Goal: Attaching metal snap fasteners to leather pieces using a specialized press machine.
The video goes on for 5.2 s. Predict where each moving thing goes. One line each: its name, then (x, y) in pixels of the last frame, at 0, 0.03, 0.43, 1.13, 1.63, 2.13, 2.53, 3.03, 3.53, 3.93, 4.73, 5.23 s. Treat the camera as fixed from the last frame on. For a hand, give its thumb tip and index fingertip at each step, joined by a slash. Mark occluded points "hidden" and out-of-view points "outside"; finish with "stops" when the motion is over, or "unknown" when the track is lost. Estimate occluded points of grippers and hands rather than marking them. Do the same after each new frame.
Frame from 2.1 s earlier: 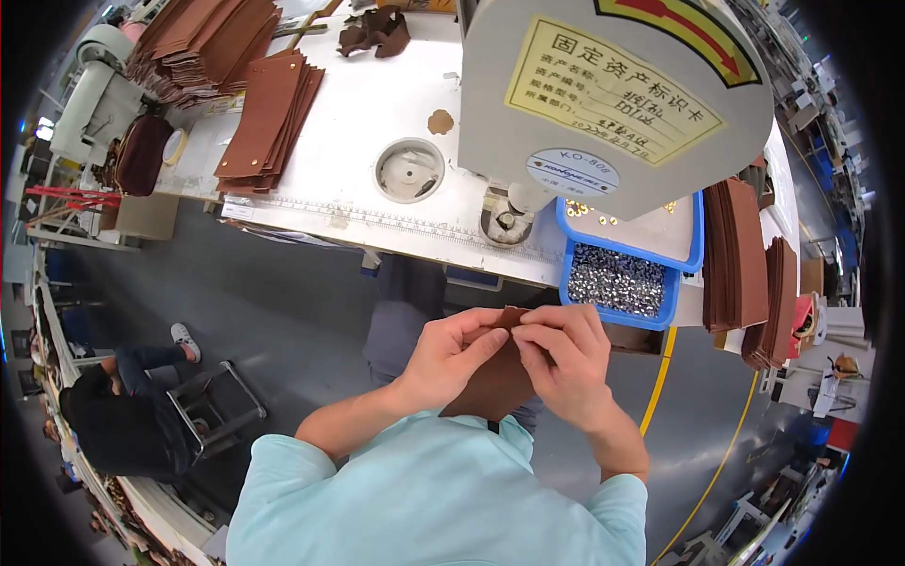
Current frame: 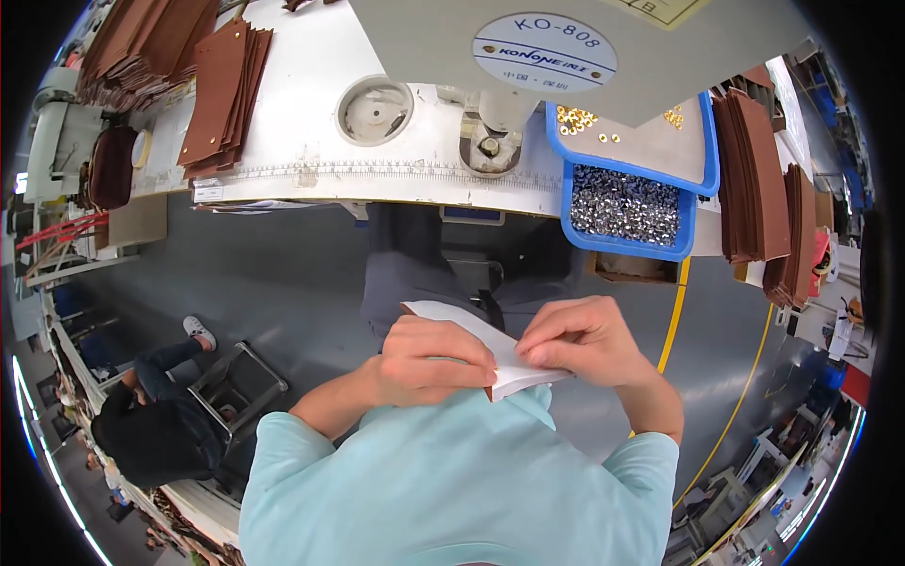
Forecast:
brown leather piece with white backing: (488, 347) (488, 346) (480, 345) (459, 332) (462, 338) (498, 369) (499, 360) (486, 355) (471, 299) (484, 301) (477, 321) (513, 317)
left hand: (483, 371)/(490, 374) (483, 372)/(490, 376) (484, 380)/(489, 388) (475, 373)/(483, 378) (475, 376)/(485, 379) (480, 364)/(487, 361) (485, 362)/(488, 348) (497, 369)/(503, 319) (441, 298)/(455, 255) (447, 280)/(464, 260) (488, 331)/(494, 309) (481, 356)/(488, 357)
right hand: (530, 356)/(519, 347) (526, 359)/(514, 350) (511, 381)/(495, 370) (501, 380)/(490, 370) (501, 394)/(494, 365) (497, 378)/(493, 355) (500, 363)/(502, 346) (498, 358)/(502, 343) (615, 141)/(615, 133) (627, 141)/(623, 131) (505, 319)/(510, 309) (609, 207)/(606, 196)

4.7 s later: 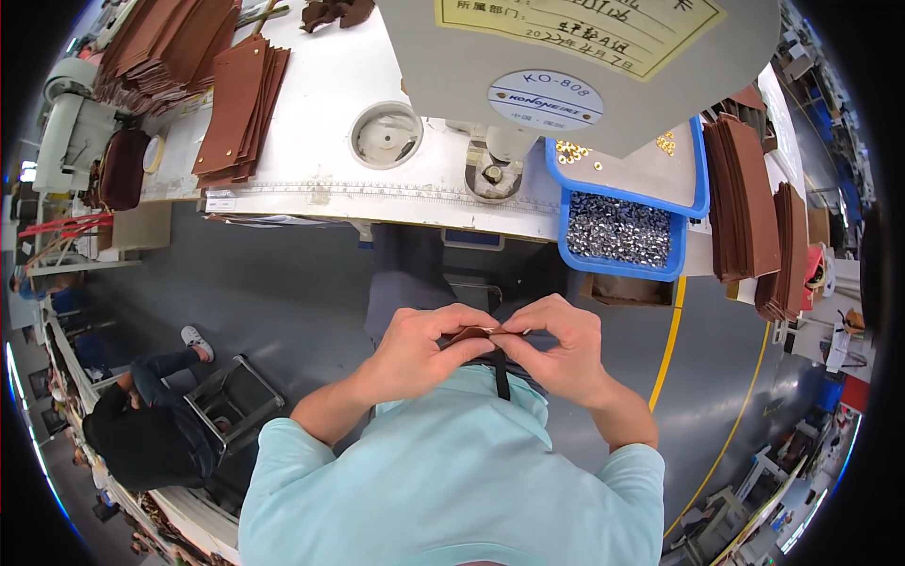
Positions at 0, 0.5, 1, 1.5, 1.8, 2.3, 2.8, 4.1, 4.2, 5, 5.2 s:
brown leather piece with white backing: (478, 335) (512, 331) (505, 343) (488, 356) (475, 359) (467, 354) (471, 339) (488, 349) (489, 350) (512, 389) (511, 387)
left hand: (488, 345)/(494, 325) (482, 368)/(488, 368) (482, 380)/(488, 380) (471, 389)/(482, 388) (467, 391)/(475, 389) (471, 386)/(475, 386) (457, 379)/(464, 378) (487, 369)/(513, 330) (486, 369)/(515, 333) (515, 406)/(534, 374) (511, 403)/(529, 372)
right hand: (505, 334)/(509, 324) (603, 229)/(600, 219) (552, 325)/(545, 317) (511, 384)/(501, 378) (493, 395)/(485, 391) (493, 390)/(484, 382) (481, 378)/(472, 373) (492, 359)/(504, 348) (493, 361)/(507, 349) (516, 393)/(528, 388) (517, 391)/(532, 386)

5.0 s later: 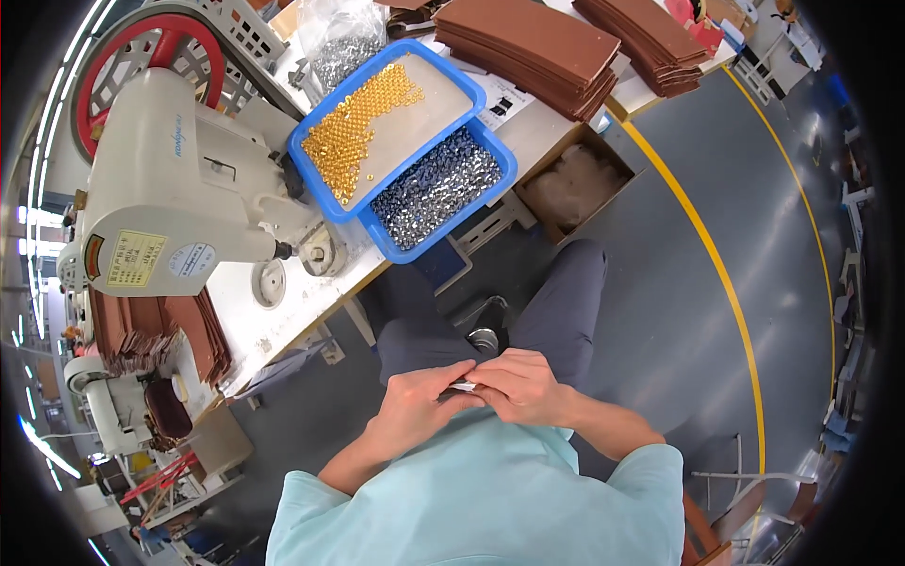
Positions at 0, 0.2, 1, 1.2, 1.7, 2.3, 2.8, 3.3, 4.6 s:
brown leather piece with white backing: (461, 386) (460, 385) (504, 292) (485, 303) (493, 303) (476, 344) (454, 348) (433, 339) (450, 358)
open cardboard box: (574, 181) (574, 181) (587, 189) (584, 196) (594, 201) (526, 251) (492, 277) (485, 286) (398, 283)
left hand: (478, 398)/(470, 362) (476, 398)/(470, 363) (456, 330)/(475, 312) (438, 337)/(454, 317) (443, 338)/(461, 319) (433, 380)/(451, 364) (422, 386)/(434, 369) (414, 362)/(412, 345) (463, 382)/(448, 341)
right hand: (476, 387)/(472, 377) (474, 384)/(473, 373) (576, 226)/(603, 229) (571, 226)/(592, 228) (594, 239)/(599, 230) (506, 310)/(512, 290) (483, 289)/(487, 283) (486, 293)/(485, 292) (460, 360)/(451, 349)

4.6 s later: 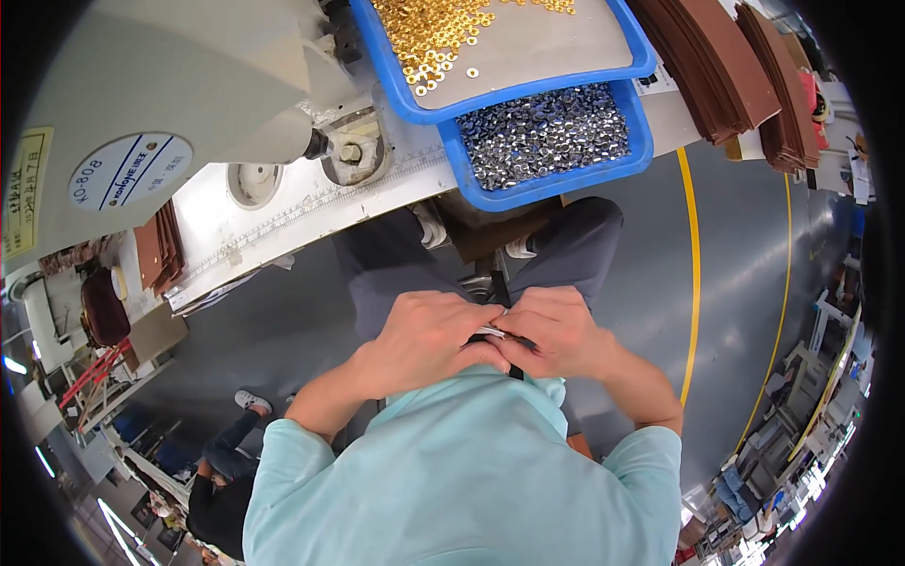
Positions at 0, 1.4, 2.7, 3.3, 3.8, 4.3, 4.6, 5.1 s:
brown leather piece with white backing: (492, 334) (485, 284) (503, 296) (518, 297) (528, 310) (462, 314) (460, 313) (458, 332)
left hand: (502, 366)/(496, 313) (461, 285)/(475, 277) (502, 292)/(511, 257) (505, 278)/(504, 235) (514, 303)/(517, 285) (499, 343)/(505, 349) (495, 344)/(500, 349) (488, 368)/(490, 365)
right hand: (501, 338)/(499, 326) (484, 76)/(482, 63) (521, 276)/(525, 263) (546, 159)/(545, 141) (566, 139)/(564, 130) (530, 336)/(519, 324) (522, 345)/(511, 333) (513, 376)/(500, 356)

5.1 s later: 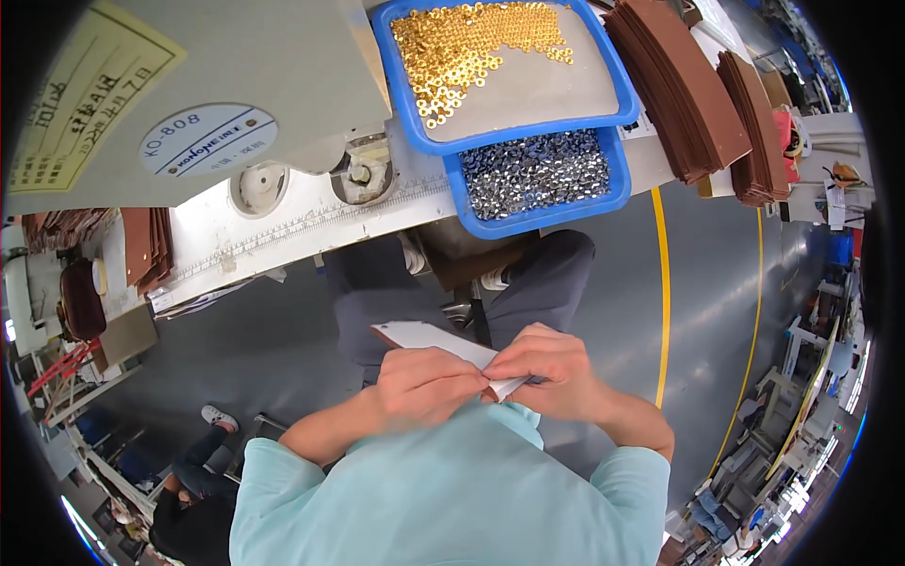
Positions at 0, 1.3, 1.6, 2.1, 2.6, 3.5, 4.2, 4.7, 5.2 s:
brown leather piece with white backing: (450, 348) (483, 354) (469, 355) (473, 346) (457, 321) (459, 335) (461, 340) (479, 323) (494, 275)
left hand: (477, 383)/(481, 379) (494, 369)/(499, 323) (488, 378)/(495, 323) (482, 358)/(493, 315) (432, 328)/(448, 295) (449, 306)/(464, 298) (466, 309)/(484, 306) (481, 329)/(490, 307) (496, 306)/(500, 288)
right hand: (499, 392)/(489, 371) (498, 359)/(496, 347) (490, 361)/(486, 355) (492, 355)/(501, 348) (550, 90)/(547, 63) (534, 66)/(539, 59) (493, 320)/(492, 309) (492, 322)/(496, 312) (552, 177)/(549, 163)

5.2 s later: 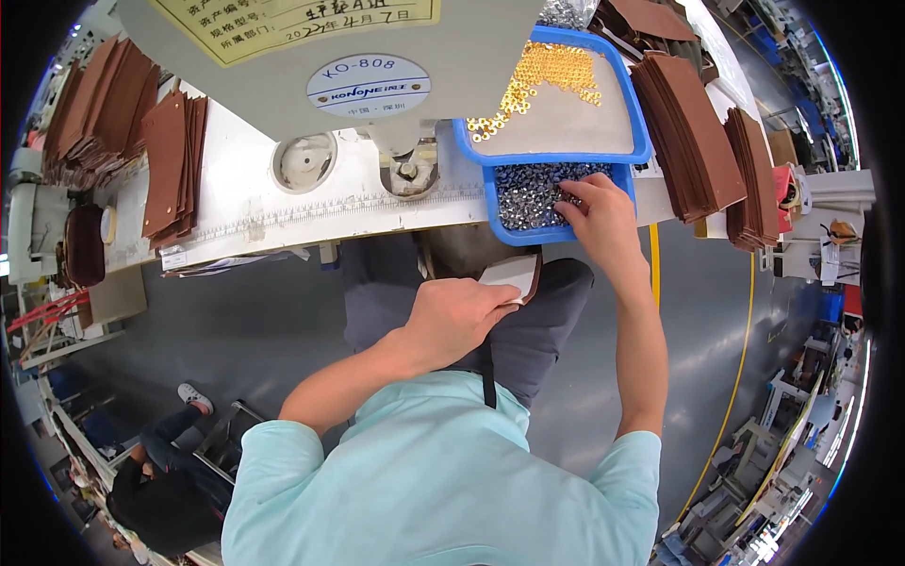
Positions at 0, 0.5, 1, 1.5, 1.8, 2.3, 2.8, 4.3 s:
brown leather piece with white backing: (509, 280) (522, 293) (520, 310) (513, 310) (513, 313) (509, 313) (509, 337) (466, 318)
left hand: (507, 309)/(514, 292) (509, 311)/(513, 298) (502, 337)/(513, 335) (501, 337)/(508, 337) (501, 338)/(509, 336) (499, 337)/(505, 335) (503, 339)/(510, 331) (373, 264)/(385, 270)
right hand: (568, 202)/(567, 189) (581, 220)/(586, 212) (538, 332)/(530, 324) (528, 333)/(520, 328) (531, 334)/(521, 326) (525, 330)/(521, 319) (513, 349)/(517, 322) (547, 314)/(539, 304)

